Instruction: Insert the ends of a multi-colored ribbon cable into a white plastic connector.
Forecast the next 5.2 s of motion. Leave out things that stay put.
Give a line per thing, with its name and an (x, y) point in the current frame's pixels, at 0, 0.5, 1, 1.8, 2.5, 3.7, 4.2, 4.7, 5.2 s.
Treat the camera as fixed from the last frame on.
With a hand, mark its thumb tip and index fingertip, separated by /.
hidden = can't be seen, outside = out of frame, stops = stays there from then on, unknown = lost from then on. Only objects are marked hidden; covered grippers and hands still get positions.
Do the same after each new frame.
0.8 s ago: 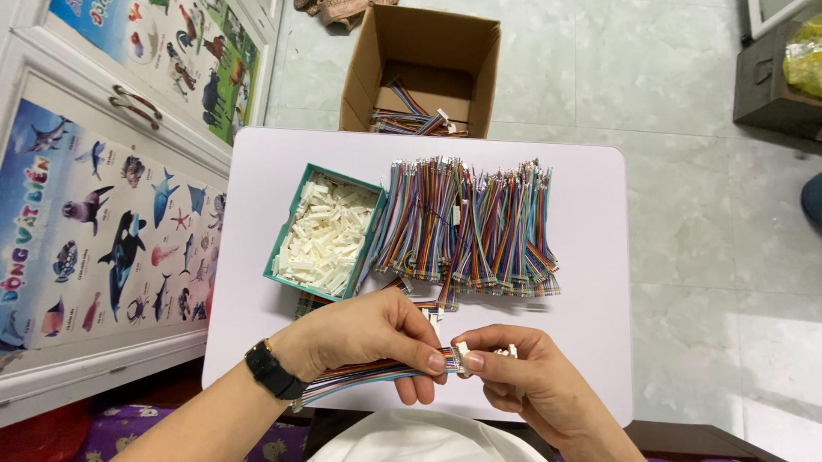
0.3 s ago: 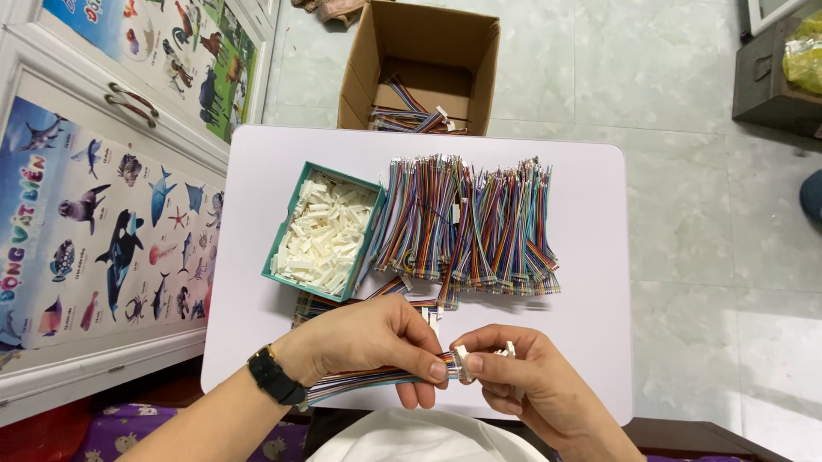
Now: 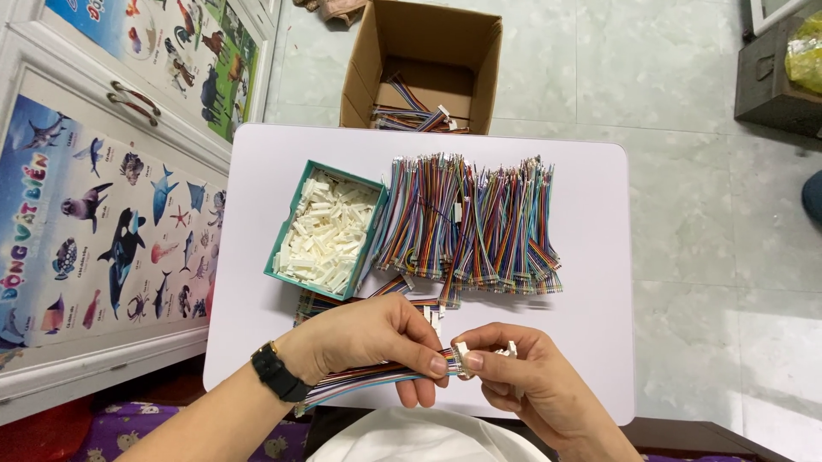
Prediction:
multi-colored ribbon cable: (372, 376) (378, 378) (379, 377) (382, 377) (389, 363) (402, 338) (395, 349) (390, 339) (394, 332)
white plastic connector: (462, 358) (466, 361) (467, 366) (465, 355) (468, 339) (476, 317) (467, 323) (462, 316) (469, 306)
handful of white connectors: (509, 350) (510, 353) (511, 357) (511, 349) (511, 341) (518, 314) (510, 321) (503, 315) (508, 310)
left hand: (440, 371)/(440, 384) (442, 375)/(443, 387) (442, 374)/(444, 386) (446, 374)/(446, 383) (451, 352)/(449, 372) (450, 314)/(448, 334) (454, 321)/(447, 340) (452, 319)/(446, 341) (446, 321)/(438, 340)
right hand: (470, 362)/(458, 349) (475, 362)/(459, 350) (474, 367)/(461, 356) (473, 357)/(461, 344) (472, 349)/(466, 338) (484, 318)/(475, 311) (472, 327)/(470, 322) (468, 322)/(464, 315) (471, 309)/(468, 302)

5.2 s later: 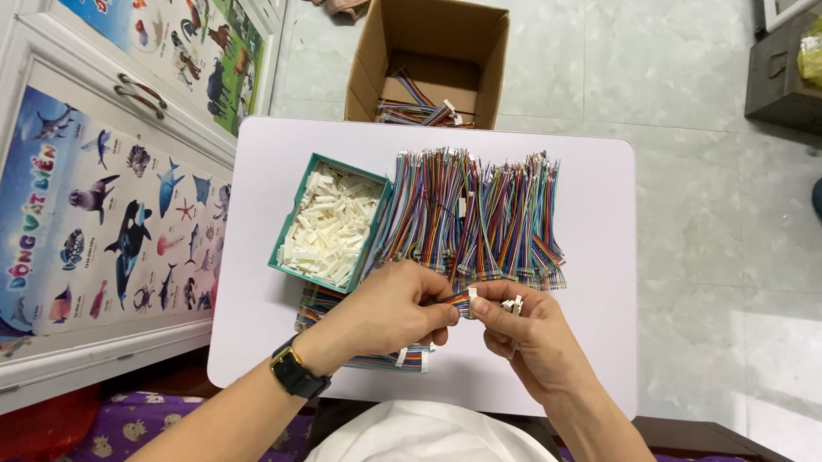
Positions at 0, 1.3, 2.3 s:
multi-colored ribbon cable: hidden (487, 248) (490, 304)
left hand: (451, 316)/(442, 334) (466, 292)/(464, 277) (406, 257)/(442, 279)
right hand: (476, 304)/(472, 298) (493, 290)/(494, 297) (517, 329)/(497, 342)

